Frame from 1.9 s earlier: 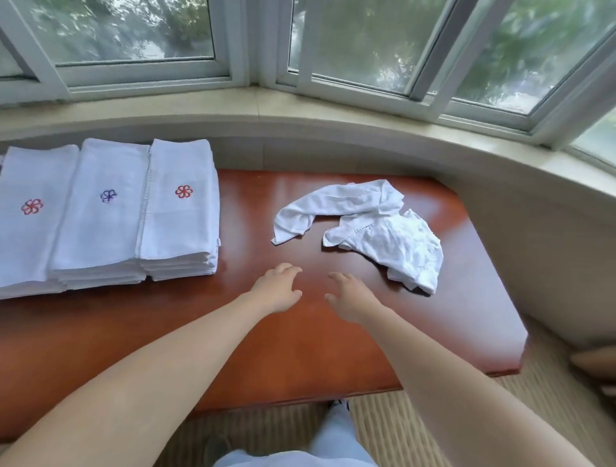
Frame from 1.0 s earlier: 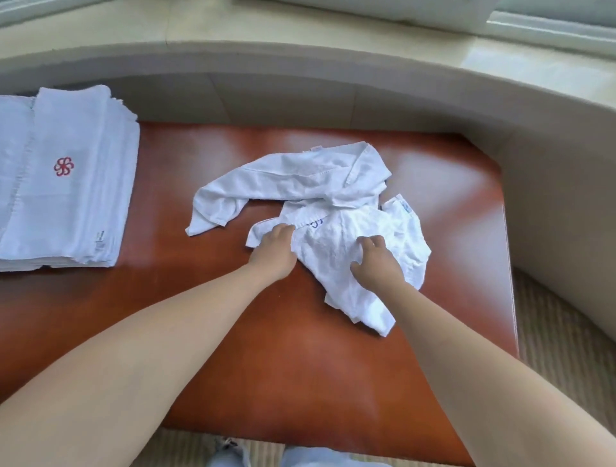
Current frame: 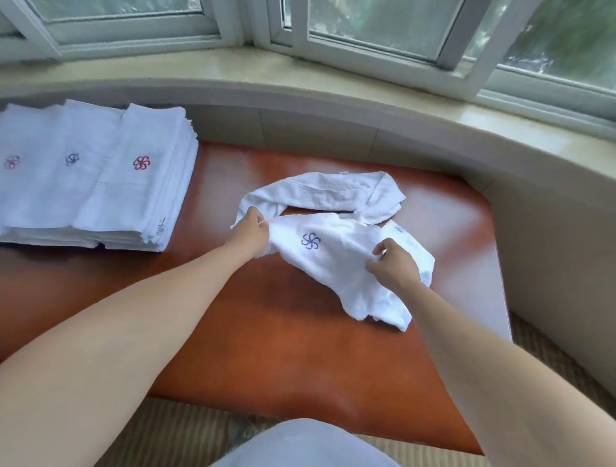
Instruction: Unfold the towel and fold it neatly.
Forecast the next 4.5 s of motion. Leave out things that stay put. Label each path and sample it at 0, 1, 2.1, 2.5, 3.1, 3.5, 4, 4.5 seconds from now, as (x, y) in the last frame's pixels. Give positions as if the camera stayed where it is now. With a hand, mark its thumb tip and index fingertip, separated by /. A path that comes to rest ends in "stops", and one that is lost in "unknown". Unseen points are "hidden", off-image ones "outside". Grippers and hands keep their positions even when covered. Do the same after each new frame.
white towel with blue flower: (332, 260) (243, 259) (271, 274) (266, 277) (277, 289) (281, 293) (246, 303) (206, 297)
left hand: (262, 222)/(261, 225) (46, 128)/(52, 108) (266, 290)/(263, 296) (215, 280)/(207, 286) (245, 304)/(238, 315) (249, 299)/(248, 305) (135, 281)/(137, 278) (24, 274)/(22, 262)
right hand: (372, 266)/(375, 256) (302, 222)/(316, 220) (305, 279)/(307, 281) (326, 226)/(325, 237) (340, 271)/(342, 278) (334, 287)/(340, 289) (312, 235)/(320, 233) (302, 236)/(314, 229)

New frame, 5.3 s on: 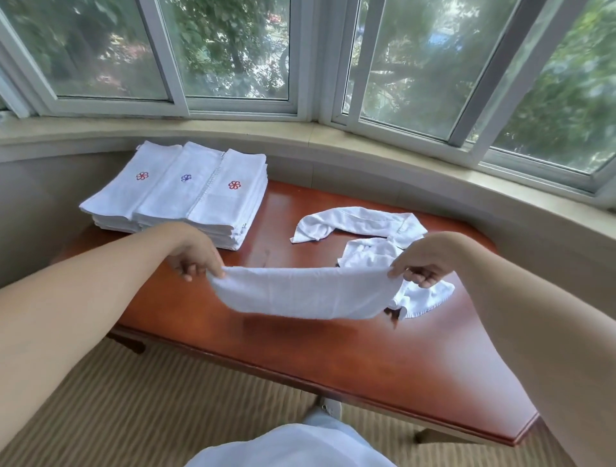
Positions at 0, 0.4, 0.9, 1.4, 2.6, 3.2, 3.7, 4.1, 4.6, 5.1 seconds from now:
white towel with blue flower: (308, 291) (310, 270) (308, 277) (307, 277) (307, 275) (306, 274) (306, 259) (302, 258) (307, 253) (302, 319)
left hand: (221, 276)/(221, 276) (262, 234)/(251, 212) (257, 314)/(243, 305) (247, 318)/(248, 319) (243, 311)/(240, 307) (246, 305)/(243, 305) (239, 246)/(245, 244) (229, 205)/(232, 202) (234, 258)/(239, 257) (242, 354)/(243, 351)
right hand: (393, 279)/(393, 276) (375, 234)/(385, 218) (363, 316)/(367, 313) (359, 326)/(360, 327) (360, 324)/(363, 324) (355, 316)/(360, 316) (381, 254)/(383, 254) (382, 211)/(383, 211) (380, 264)/(373, 260) (375, 348)/(374, 352)

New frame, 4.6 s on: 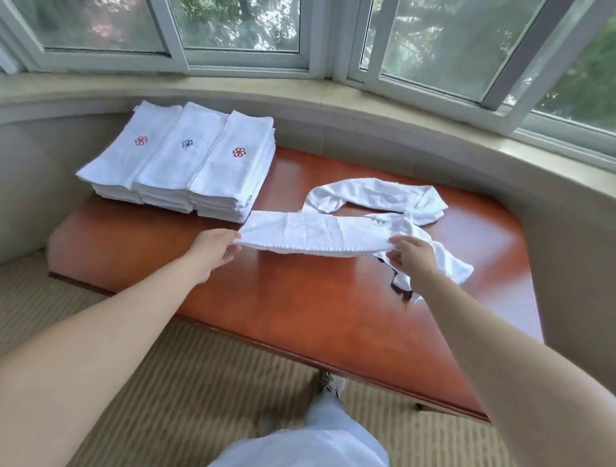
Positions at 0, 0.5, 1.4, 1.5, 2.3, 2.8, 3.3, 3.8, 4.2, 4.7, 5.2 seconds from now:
white towel with blue flower: (316, 234) (309, 301) (308, 283) (308, 281) (308, 286) (324, 290) (333, 290) (298, 255) (228, 238) (106, 198) (90, 139)
left hand: (236, 238)/(242, 237) (246, 335)/(247, 331) (251, 260)/(251, 259) (257, 262)/(252, 256) (290, 288)/(279, 267) (334, 275)/(332, 257) (355, 265)/(355, 265) (305, 218)/(308, 212) (198, 199)/(198, 194) (53, 161)/(52, 156) (32, 81)/(28, 68)
right hand: (396, 248)/(388, 243) (384, 334)/(383, 337) (365, 263)/(365, 260) (356, 263)/(360, 251) (358, 290)/(368, 275) (366, 295)/(375, 300) (366, 302)/(368, 305) (342, 237)/(343, 236) (247, 200)/(248, 197) (125, 161)/(125, 156) (106, 87)/(104, 83)

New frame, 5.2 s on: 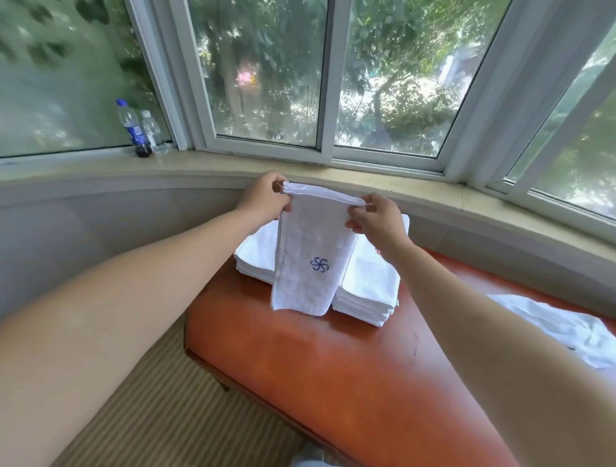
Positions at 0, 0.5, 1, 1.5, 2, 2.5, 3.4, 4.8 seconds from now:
white towel with blue flower: (312, 250) (324, 226) (330, 219) (329, 242) (331, 234) stops
white towel with blue flower: (579, 401) (579, 401) (579, 401) (579, 401) (579, 401) (579, 401) (579, 401) (565, 404)
left hand: (285, 198)/(286, 187) (305, 176)/(303, 169) (319, 173)/(320, 167) (327, 221)/(329, 211) (322, 248)/(330, 236) (295, 282)/(308, 264) (474, 449)/(485, 419) outside/(605, 437)
right hand: (354, 212)/(354, 209) (359, 187)/(356, 185) (360, 180)/(359, 179) (342, 227)/(345, 219) (331, 246)/(338, 234) (317, 294)/(328, 276) outside outside

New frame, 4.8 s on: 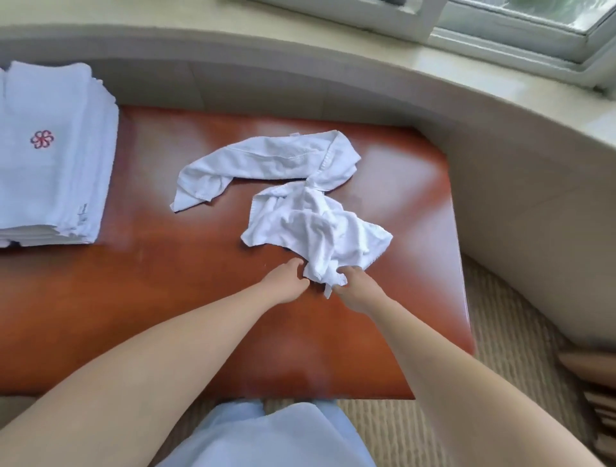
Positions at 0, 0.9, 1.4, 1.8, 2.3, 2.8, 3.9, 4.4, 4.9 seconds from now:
white towel with blue flower: (316, 231) (295, 277) (292, 281) (282, 285) (271, 295) (220, 260) (194, 281) (190, 264) (207, 344)
left hand: (311, 277)/(302, 263) (266, 294)/(268, 293) (266, 286)/(249, 294) (243, 285)/(235, 290) (176, 279)/(189, 275) (46, 240)/(53, 249) (6, 267)/(19, 250) (2, 242)/(19, 250) (31, 308)/(21, 306)
right hand: (335, 284)/(340, 269) (344, 285)/(347, 287) (316, 255)/(327, 259) (308, 253)/(305, 270) (314, 254)/(308, 258) (324, 233)/(312, 207) (301, 269)/(294, 257) (325, 215)/(320, 229) (334, 278)/(338, 273)

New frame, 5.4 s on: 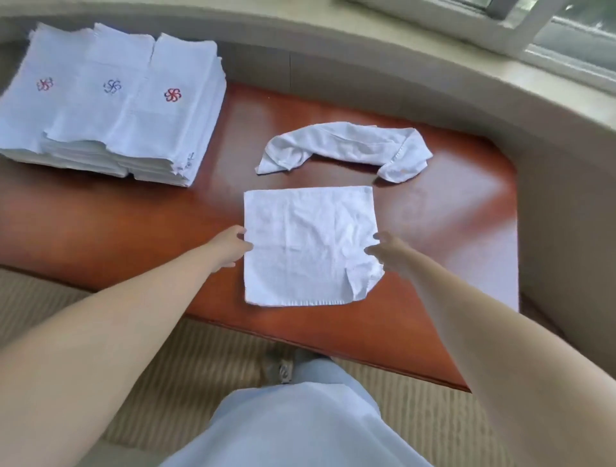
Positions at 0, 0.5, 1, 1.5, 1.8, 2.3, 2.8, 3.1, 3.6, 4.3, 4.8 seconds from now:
white towel with blue flower: (310, 246) (313, 241) (314, 242) (315, 243) (315, 224) (312, 244) (312, 248) (312, 246) (312, 248) (311, 239) (311, 253)
left hand: (252, 245)/(246, 230) (251, 296)/(243, 282) (247, 304)/(241, 307) (245, 234)/(250, 232) (226, 206)/(233, 197) (246, 295)/(245, 292) (244, 308)/(240, 312) (252, 296)/(249, 308) (249, 304)/(243, 303) (244, 275)/(245, 275) (241, 269)/(241, 269)
right hand: (367, 250)/(374, 237) (370, 279)/(365, 257) (364, 283)/(375, 297) (381, 229)/(381, 225) (398, 205)/(393, 202) (388, 284)/(385, 288) (385, 295)/(387, 297) (382, 295)/(386, 293) (382, 292)/(389, 290) (394, 275)/(391, 276) (387, 267)/(382, 269)

